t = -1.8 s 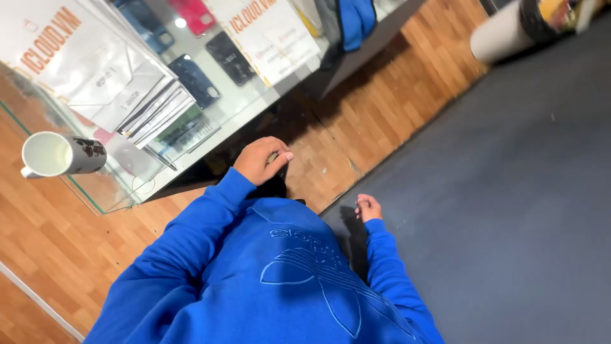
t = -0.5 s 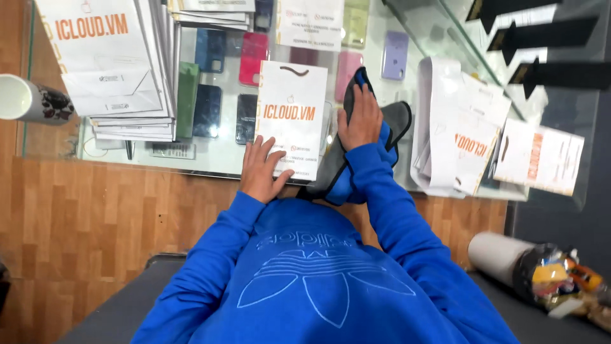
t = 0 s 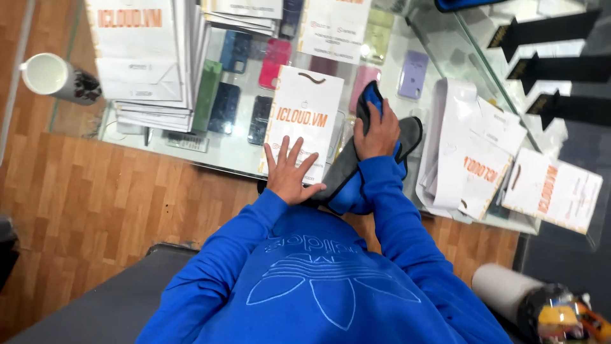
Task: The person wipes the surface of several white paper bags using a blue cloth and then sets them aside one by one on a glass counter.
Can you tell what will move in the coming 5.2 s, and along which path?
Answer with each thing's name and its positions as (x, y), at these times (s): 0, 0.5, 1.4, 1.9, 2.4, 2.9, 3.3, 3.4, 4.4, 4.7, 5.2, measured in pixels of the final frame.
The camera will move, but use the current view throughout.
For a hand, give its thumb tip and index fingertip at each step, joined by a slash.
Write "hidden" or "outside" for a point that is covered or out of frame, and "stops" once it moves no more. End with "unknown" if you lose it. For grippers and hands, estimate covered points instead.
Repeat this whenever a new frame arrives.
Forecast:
blue and grey cloth: (368, 158) (358, 152) (323, 139) (330, 136) (314, 124) (321, 124) (323, 131) (333, 134) (337, 158) (333, 165) (324, 157)
white ICLOUD.VM paper bag: (303, 124) (291, 114) (283, 101) (290, 104) (289, 102) (287, 103) (290, 103) (290, 104) (291, 108) (291, 107) (287, 103)
left hand: (326, 186)/(316, 156) (297, 177)/(295, 148) (288, 164)/(291, 139) (289, 164)/(293, 141) (288, 162)/(291, 140) (289, 162)/(291, 139) (290, 163)/(294, 139) (290, 163)/(294, 140) (283, 160)/(278, 133) (274, 148)/(275, 133) (268, 143)/(271, 124)
right hand: (359, 121)/(369, 103) (366, 121)/(366, 102) (322, 119)/(312, 102) (320, 103)/(315, 85) (291, 87)/(287, 68) (307, 90)/(306, 70) (306, 112)/(301, 92) (324, 104)/(320, 83) (316, 150)/(303, 137) (301, 181)/(285, 172) (294, 168)/(279, 158)

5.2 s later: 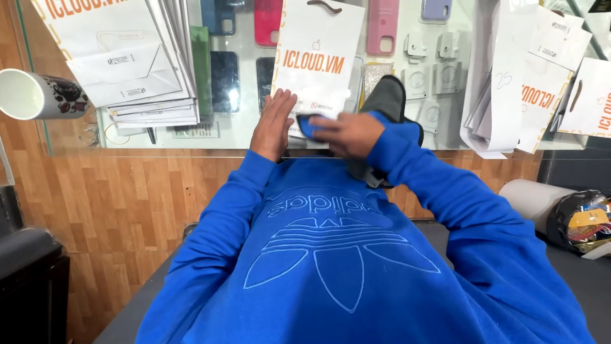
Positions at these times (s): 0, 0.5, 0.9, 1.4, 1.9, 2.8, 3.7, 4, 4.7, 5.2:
blue and grey cloth: (374, 129) (365, 119) (368, 106) (351, 102) (344, 85) (369, 99) (390, 134) (392, 135) (391, 135) (386, 141)
left hand: (296, 119)/(295, 97) (287, 120)/(293, 95) (320, 155)/(317, 137) (319, 161)/(318, 136) (321, 161)/(319, 134) (322, 161)/(320, 137) (323, 158)/(316, 131) (332, 153)/(327, 125) (293, 135)/(289, 124) (280, 129)/(254, 108)
right hand: (333, 143)/(314, 135) (322, 117)/(300, 104) (331, 79)/(324, 63) (304, 79)/(288, 67) (300, 40)/(289, 22) (343, 70)/(328, 51) (351, 151)/(333, 142) (378, 112)/(364, 97) (406, 98)/(404, 79) (380, 115)/(374, 101)

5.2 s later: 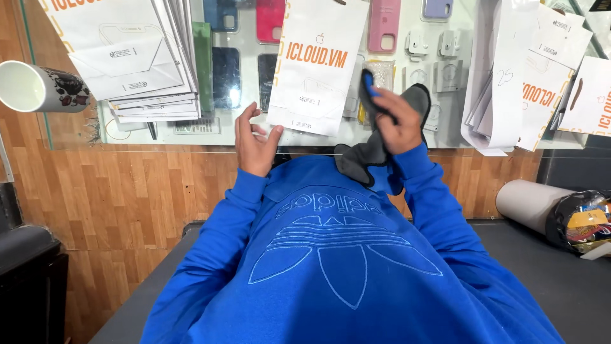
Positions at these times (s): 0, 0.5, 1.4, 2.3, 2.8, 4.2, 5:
blue and grey cloth: (384, 139) (367, 130) (374, 128) (371, 107) (356, 107) (390, 125) (405, 122)
white ICLOUD.VM paper bag: (317, 65) (311, 64) (316, 66) (316, 72) (317, 72) (330, 59) outside
left hand: (280, 126)/(253, 105) (312, 159)/(307, 135) (312, 156)/(309, 135) (305, 158)/(306, 141) (306, 158)/(305, 141) (303, 122)/(289, 110) (283, 55)/(275, 42)
right hand: (378, 113)/(372, 98) (327, 137)/(311, 127) (330, 141)/(315, 130) (334, 87)/(318, 66) (312, 83)/(293, 63) (365, 114)/(355, 99) (374, 103)/(368, 90)

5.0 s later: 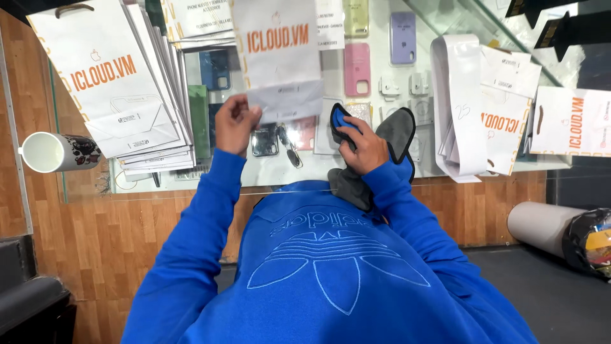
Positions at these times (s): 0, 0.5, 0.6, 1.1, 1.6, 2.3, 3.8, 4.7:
blue and grey cloth: (374, 155) (381, 156) (383, 156) (395, 151) (410, 139) (423, 137) (421, 140) (390, 159)
white ICLOUD.VM paper bag: (279, 48) outside outside outside stops
white ICLOUD.VM paper bag: (502, 113) (502, 113) (502, 113) (502, 113) (502, 113) (502, 113) (526, 120) (315, 99)
left hand: (260, 107)/(253, 97) (284, 35)/(275, 26) (283, 40)/(273, 27) (289, 48)/(286, 38) (348, 124)/(339, 109) (391, 176)/(390, 145) (391, 176)/(389, 146) (252, 146)/(235, 119)
right hand: (345, 140)/(338, 130) (345, 143)/(341, 130) (347, 144)/(342, 130) (350, 144)/(343, 130) (360, 118)/(356, 102) (512, 172)/(519, 173) (569, 169)/(567, 169) (403, 115)/(407, 124)

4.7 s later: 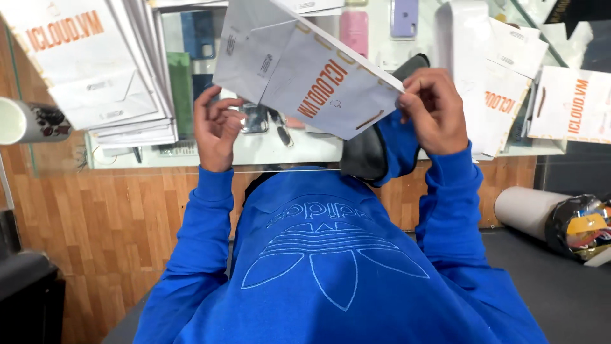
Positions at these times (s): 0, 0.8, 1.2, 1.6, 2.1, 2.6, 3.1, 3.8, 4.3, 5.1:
blue and grey cloth: (387, 139) (369, 117) (313, 132) (314, 139) (293, 133) (279, 134) (294, 137) (292, 138) (305, 140) (326, 130)
white ICLOUD.VM paper bag: (307, 69) (248, 101) (258, 103) (252, 104) (251, 103) (247, 102) (252, 112) (256, 110) stops
left hand: (236, 119)/(218, 89) (226, 149)/(220, 137) (233, 168)/(233, 160) (250, 184)/(249, 164) (254, 190)/(254, 170) (251, 190)/(252, 171) (249, 159)/(238, 145) (253, 161)/(242, 141) stops
right hand: (403, 90)/(407, 100) (336, 89)/(332, 75) (286, 142)/(269, 131) (277, 155)/(267, 149) (246, 153)/(237, 148) (230, 152)/(216, 148) (248, 125)/(240, 112) (240, 130)/(229, 127) (257, 138)/(241, 134) (304, 100)/(293, 87)

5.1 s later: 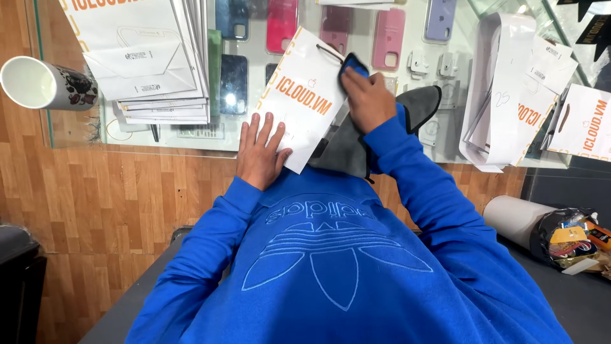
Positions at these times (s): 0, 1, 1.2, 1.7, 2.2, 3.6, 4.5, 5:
blue and grey cloth: (368, 124) (380, 141) (383, 141) (357, 137) (341, 129) (345, 115) (352, 105) (340, 102)
white ICLOUD.VM paper bag: (302, 99) (283, 78) (295, 76) (297, 76) (294, 79) (297, 77) (298, 84) (292, 83)
left hand: (291, 150)/(282, 125) (251, 122)/(250, 108) (280, 125)/(278, 121) (289, 158)/(285, 144) (293, 167)/(287, 149) (294, 154)/(291, 137) (289, 155)/(288, 146) (289, 156)/(288, 146)
right hand: (349, 93)/(340, 78) (384, 110)/(388, 98) (387, 109)/(387, 98) (318, 138)/(305, 128) (293, 137)/(285, 131) (328, 79)/(316, 63) (328, 64)/(321, 43) (314, 53)/(302, 32)

